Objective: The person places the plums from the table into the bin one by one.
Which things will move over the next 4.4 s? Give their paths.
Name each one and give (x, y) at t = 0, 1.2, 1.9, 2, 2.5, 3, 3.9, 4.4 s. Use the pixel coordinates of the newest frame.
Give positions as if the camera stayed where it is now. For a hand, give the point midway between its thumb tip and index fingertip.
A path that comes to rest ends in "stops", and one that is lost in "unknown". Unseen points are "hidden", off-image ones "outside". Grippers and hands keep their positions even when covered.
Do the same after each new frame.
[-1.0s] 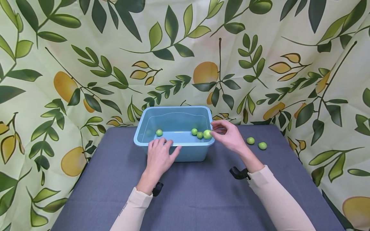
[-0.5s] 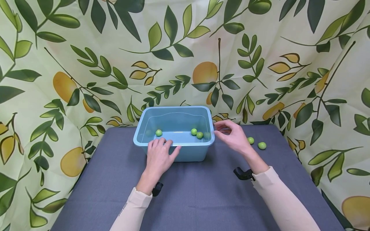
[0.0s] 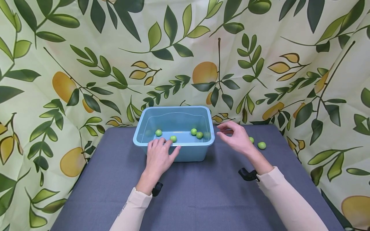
right hand: (220, 131) (235, 135) (248, 139) (251, 139) (259, 140) (263, 143) (264, 147) (265, 147)

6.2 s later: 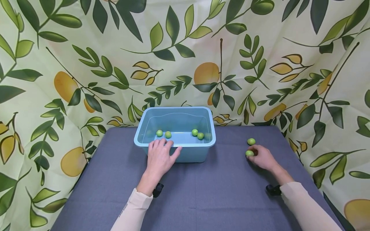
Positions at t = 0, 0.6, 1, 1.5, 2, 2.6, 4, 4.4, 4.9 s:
green plum: (250, 154) (240, 156) (234, 155) (229, 153) (226, 149) (221, 140) hidden hidden hidden
right hand: (251, 154) (241, 156) (235, 155) (230, 154) (226, 151) (222, 140) (225, 131) (233, 132) (246, 132)

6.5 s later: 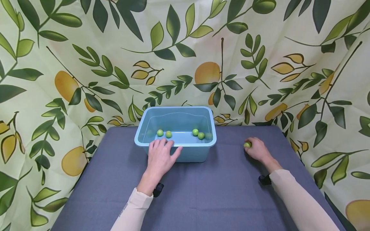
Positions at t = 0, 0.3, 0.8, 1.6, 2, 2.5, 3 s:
green plum: (247, 145) (243, 147) (238, 146) (229, 139) (227, 134) (217, 130) hidden
right hand: (248, 145) (244, 146) (238, 146) (229, 139) (226, 133) (216, 130) unknown

